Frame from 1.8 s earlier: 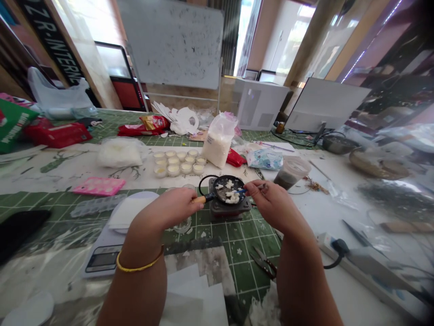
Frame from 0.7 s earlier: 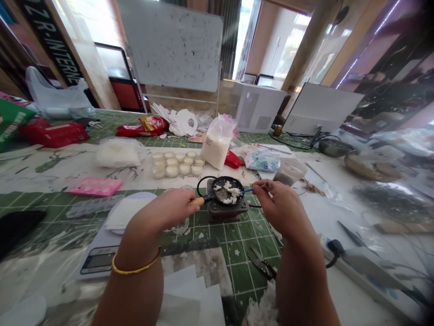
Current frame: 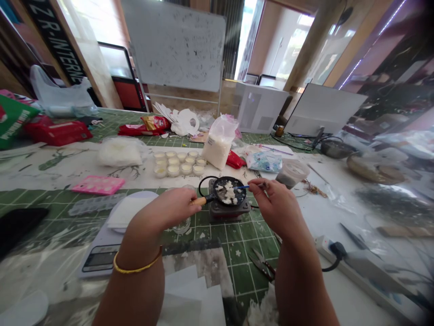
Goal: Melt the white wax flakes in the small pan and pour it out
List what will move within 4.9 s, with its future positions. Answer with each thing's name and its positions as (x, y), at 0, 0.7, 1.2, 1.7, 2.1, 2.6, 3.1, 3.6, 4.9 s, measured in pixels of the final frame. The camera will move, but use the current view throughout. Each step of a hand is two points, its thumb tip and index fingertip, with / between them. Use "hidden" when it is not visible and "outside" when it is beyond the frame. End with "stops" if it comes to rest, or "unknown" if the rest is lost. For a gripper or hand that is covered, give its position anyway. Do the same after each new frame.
thin blue stirring stick: (246, 187) (244, 185) (241, 187) (241, 189) (250, 183) (250, 195) (247, 190) (247, 188) (247, 185)
right hand: (253, 186)/(248, 187) (250, 187)/(243, 183) (243, 188)/(238, 186) (248, 186)/(243, 186) (257, 183)/(253, 183) (257, 191)/(253, 192) (258, 188)/(254, 189) (254, 185)/(250, 186) (254, 184)/(248, 182)

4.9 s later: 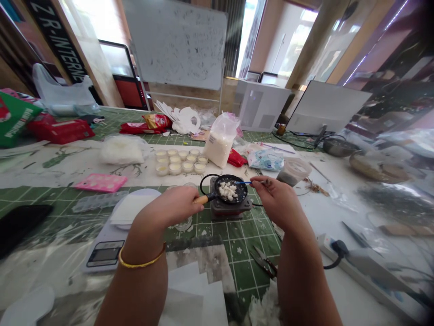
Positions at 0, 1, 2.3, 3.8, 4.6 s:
right hand: (255, 181)/(249, 180) (252, 188)/(245, 188) (248, 182)/(243, 181) (258, 189)/(254, 191) (249, 185)/(243, 182)

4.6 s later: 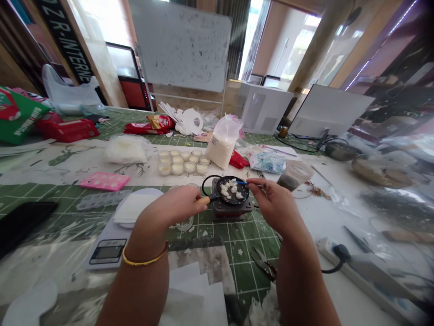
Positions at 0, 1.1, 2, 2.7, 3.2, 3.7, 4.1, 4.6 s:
right hand: (252, 186)/(246, 184) (257, 184)/(251, 184) (248, 189)/(243, 187) (252, 184)/(247, 182) (247, 186)/(242, 184) (252, 191)/(247, 192) (255, 187)/(250, 190) (256, 188)/(252, 192)

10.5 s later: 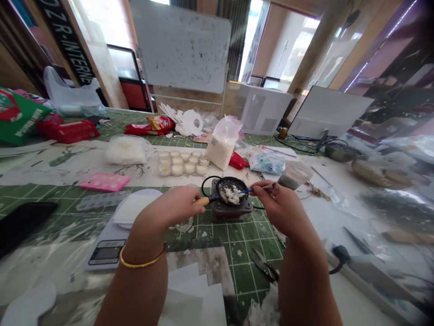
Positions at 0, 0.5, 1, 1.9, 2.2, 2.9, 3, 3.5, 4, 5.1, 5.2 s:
thin blue stirring stick: (249, 190) (242, 184) (246, 193) (242, 184) (238, 184) (240, 194) (239, 189) (246, 186) (245, 192) (244, 197) (250, 188)
right hand: (254, 187)/(250, 190) (249, 186)/(244, 188) (249, 190)/(244, 192) (248, 187)/(243, 188) (245, 187)/(240, 187) (247, 195)/(241, 195) (246, 192)/(240, 191) (250, 184)/(246, 184) (252, 190)/(248, 193) (251, 194)/(245, 197) (256, 187)/(250, 188)

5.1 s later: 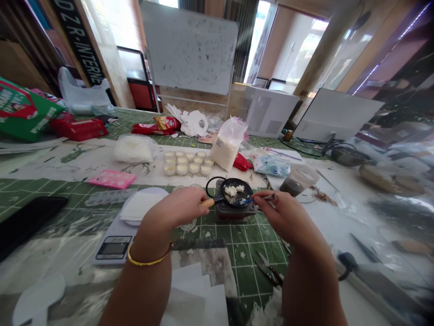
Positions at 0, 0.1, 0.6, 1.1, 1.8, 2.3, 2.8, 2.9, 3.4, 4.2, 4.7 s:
thin blue stirring stick: (250, 199) (256, 190) (250, 191) (251, 188) (248, 192) (246, 193) (246, 195) (243, 195) (249, 191) (250, 195) (251, 190)
right hand: (257, 197)/(251, 199) (262, 190)/(256, 190) (258, 192)/(252, 192) (257, 188)/(251, 187) (256, 192)/(251, 192) (254, 194)/(248, 194) (253, 194)/(247, 193) (251, 195)/(246, 195) (256, 193)/(250, 192) stops

